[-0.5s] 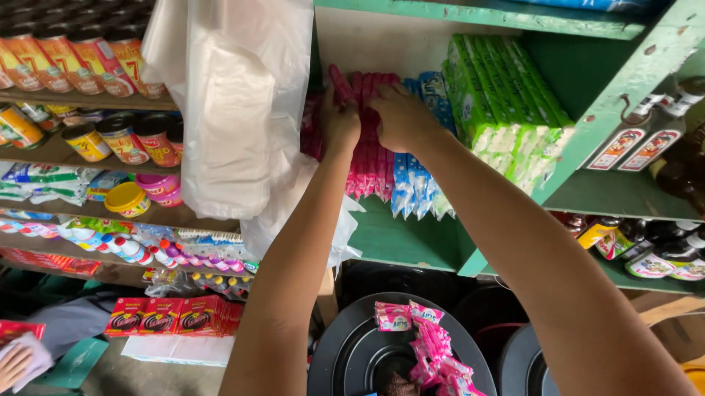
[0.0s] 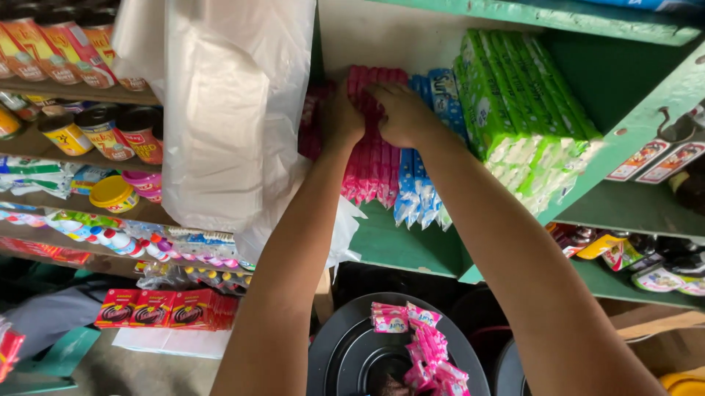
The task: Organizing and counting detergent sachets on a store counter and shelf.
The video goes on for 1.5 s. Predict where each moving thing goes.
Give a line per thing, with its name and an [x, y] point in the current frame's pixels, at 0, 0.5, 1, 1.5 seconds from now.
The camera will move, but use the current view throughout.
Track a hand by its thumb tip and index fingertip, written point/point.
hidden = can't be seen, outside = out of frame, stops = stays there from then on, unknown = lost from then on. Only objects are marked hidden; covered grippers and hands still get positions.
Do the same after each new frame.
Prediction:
left hand: [359, 102]/[348, 73] [355, 103]/[347, 83] [359, 108]/[350, 78] [374, 260]/[381, 249]
right hand: [384, 122]/[367, 88] [381, 119]/[367, 89] [392, 105]/[378, 101] unknown

